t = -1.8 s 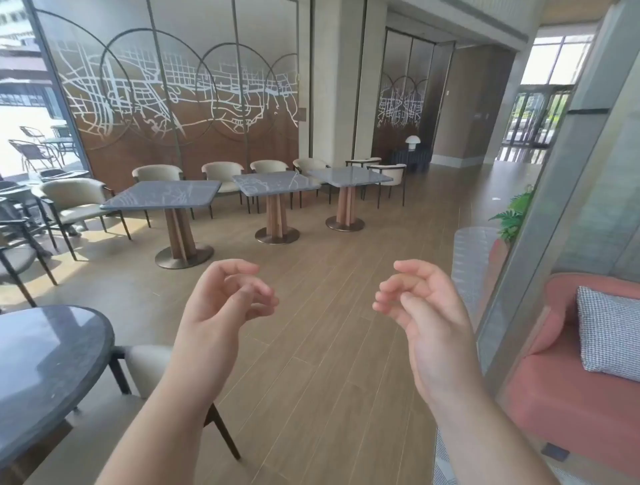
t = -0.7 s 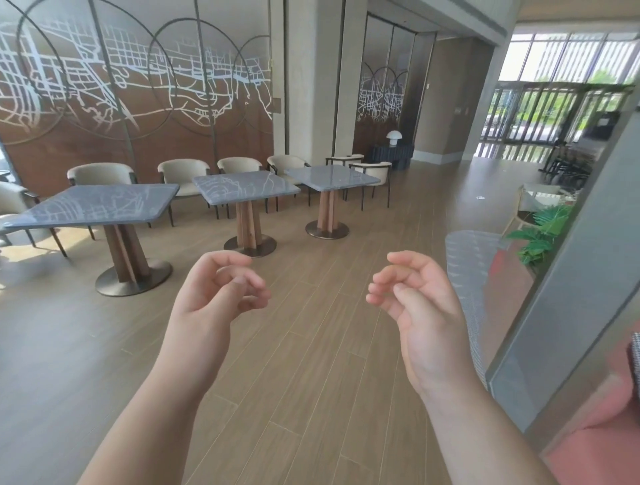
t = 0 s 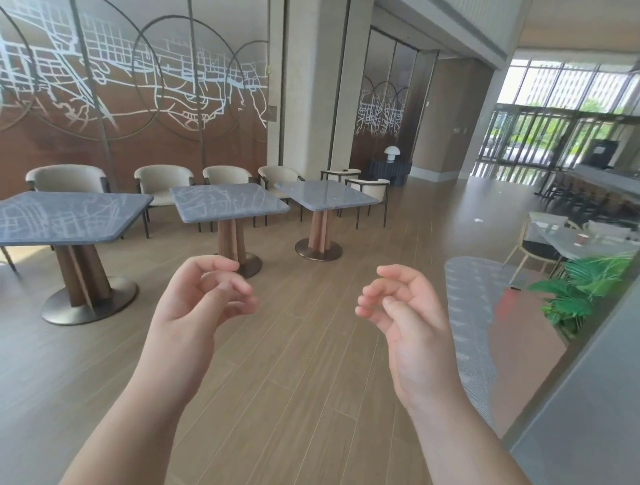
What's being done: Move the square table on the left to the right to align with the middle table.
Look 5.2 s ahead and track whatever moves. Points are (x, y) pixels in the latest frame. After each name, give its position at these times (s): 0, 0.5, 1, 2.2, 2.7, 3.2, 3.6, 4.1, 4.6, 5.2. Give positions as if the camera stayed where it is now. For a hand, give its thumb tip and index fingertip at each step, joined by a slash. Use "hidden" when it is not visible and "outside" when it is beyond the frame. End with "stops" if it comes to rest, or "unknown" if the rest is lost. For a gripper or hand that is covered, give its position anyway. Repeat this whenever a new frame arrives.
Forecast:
left hand: (224, 287)/(237, 271) (118, 209)/(125, 199) (37, 201)/(44, 191) outside (33, 168)/(36, 163) (73, 187)/(75, 180) (89, 210)/(89, 206) (87, 236)/(79, 244) (95, 234)/(98, 242) (98, 236)/(98, 243)
right hand: (385, 303)/(375, 275) (228, 218)/(222, 200) (142, 201)/(135, 189) (54, 171)/(48, 165) (86, 173)/(81, 168) (122, 182)/(117, 181) (115, 207)/(109, 202) (119, 226)/(117, 227) (109, 232)/(113, 238) (108, 236)/(109, 242)

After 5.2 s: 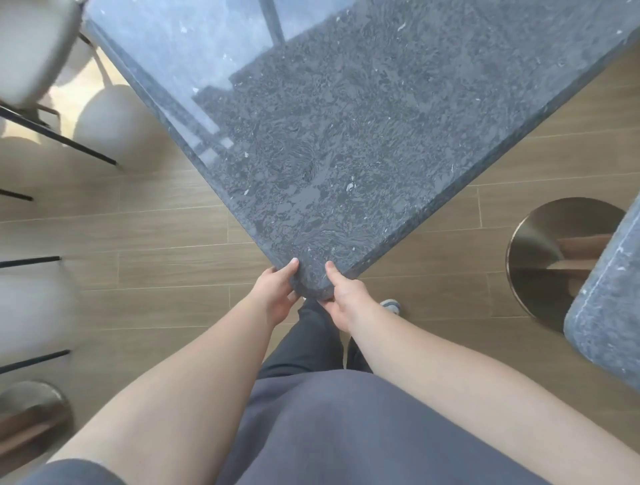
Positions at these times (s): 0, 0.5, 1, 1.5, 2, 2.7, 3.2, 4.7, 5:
square dark stone-top pedestal table: (345, 55) (340, 55) (351, 51) (365, 52) (384, 62) (403, 69) (404, 72) (421, 41) (421, 41)
left hand: (299, 260)/(297, 261) (303, 252)/(307, 254) (302, 250)/(311, 254) (321, 257)/(333, 262) (378, 268)/(392, 270) (460, 275)/(471, 274) (518, 299)/(504, 284) (53, 381)/(58, 361) outside
right hand: (324, 263)/(322, 267) (324, 264)/(319, 264) (324, 265)/(320, 265) (346, 271)/(341, 271) (406, 280)/(403, 284) (490, 277)/(486, 279) (524, 272)/(510, 276) (225, 312)/(212, 288) (1, 329)/outside

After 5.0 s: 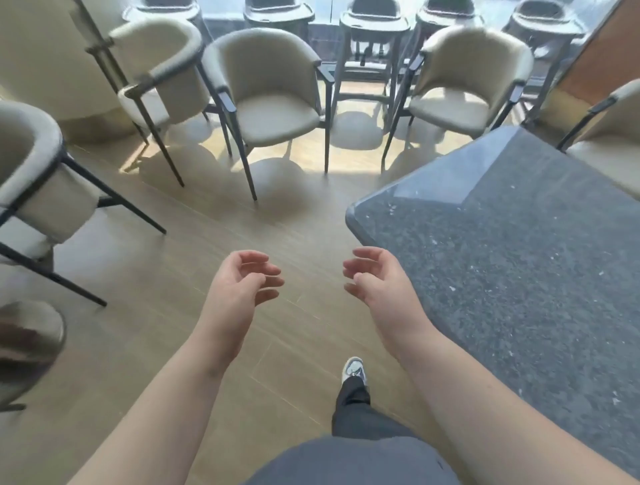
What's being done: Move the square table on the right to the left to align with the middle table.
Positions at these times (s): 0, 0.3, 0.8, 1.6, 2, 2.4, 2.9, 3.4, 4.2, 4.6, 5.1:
left hand: (256, 281)/(265, 261) (228, 197)/(233, 181) (200, 75)/(206, 64) outside outside outside outside outside outside outside outside
right hand: (361, 280)/(353, 255) (326, 201)/(318, 176) (285, 82)/(277, 64) outside outside outside outside outside outside outside outside

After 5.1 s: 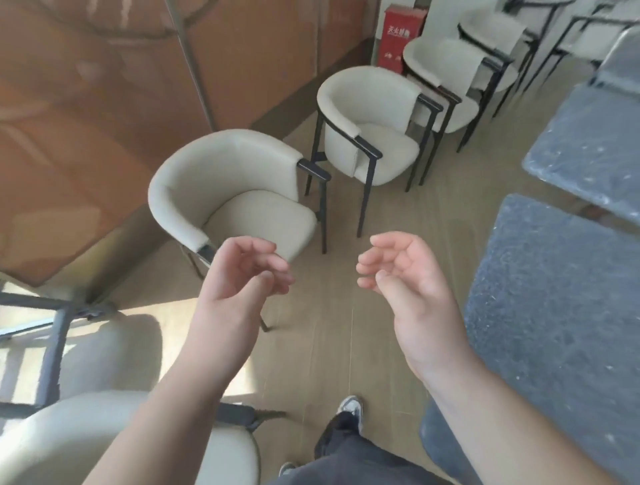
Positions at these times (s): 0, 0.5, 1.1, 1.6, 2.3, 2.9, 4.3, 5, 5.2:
square dark stone-top pedestal table: (565, 335) (565, 335) (565, 335) (565, 335) (565, 335) (565, 335) (590, 321) (602, 322) (598, 323)
left hand: (265, 280)/(272, 254) (386, 165)/(397, 151) (370, 39)/(381, 28) (426, 30)/(438, 18) (541, 50)/(558, 40) (594, 91)/(609, 88) (528, 208)/(519, 214) (529, 209)/(516, 212) (529, 209)/(511, 215)
right hand: (380, 274)/(370, 245) (475, 183)/(473, 160) (438, 69)/(438, 47) (485, 64)/(488, 43) (573, 86)/(583, 67) (581, 129)/(600, 118) (516, 217)/(507, 222) (520, 215)/(514, 219) (520, 215)/(515, 218)

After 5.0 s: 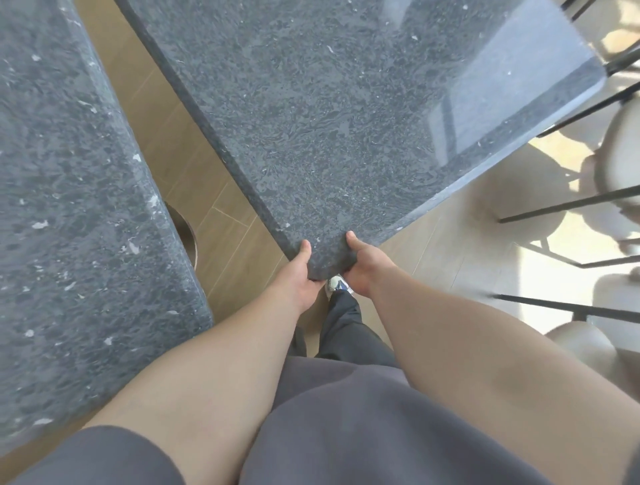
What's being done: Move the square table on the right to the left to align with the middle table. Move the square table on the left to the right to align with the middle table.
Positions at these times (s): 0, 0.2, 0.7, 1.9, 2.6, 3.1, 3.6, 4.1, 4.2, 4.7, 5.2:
square dark stone-top pedestal table: (360, 75) (360, 79) (348, 73) (343, 70) (348, 70) (330, 59) stops
left hand: (307, 240)/(321, 249) (308, 240)/(320, 252) (280, 241)/(295, 252) (234, 242)/(242, 250) (271, 239)/(279, 245) (273, 263)/(285, 265) (399, 216)/(412, 208) (607, 98)/(633, 88) (633, 65)/outside outside outside
right hand: (341, 233)/(332, 239) (341, 234)/(331, 239) (314, 236)/(306, 243) (290, 242)/(287, 244) (333, 216)/(328, 224) (357, 252)/(350, 245) (510, 222)/(500, 210) outside outside outside outside

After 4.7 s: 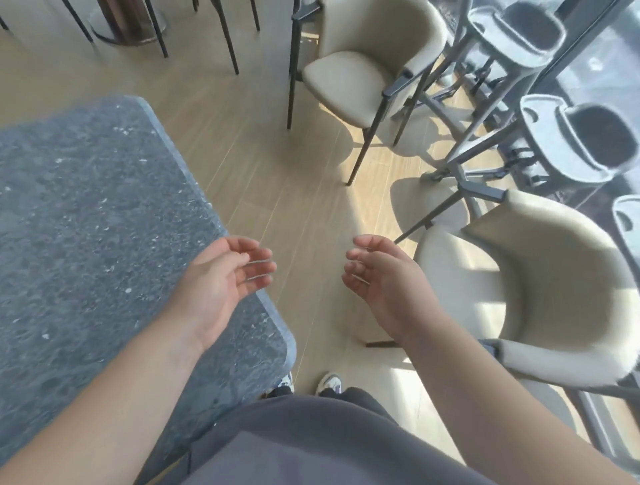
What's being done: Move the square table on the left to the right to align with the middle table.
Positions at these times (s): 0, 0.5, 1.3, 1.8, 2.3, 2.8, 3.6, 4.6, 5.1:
left hand: (244, 260)/(257, 249) (292, 155)/(299, 141) (213, 55)/(220, 34) outside outside outside outside outside outside
right hand: (356, 258)/(354, 242) (368, 148)/(359, 133) (292, 14)/outside outside outside outside outside outside outside

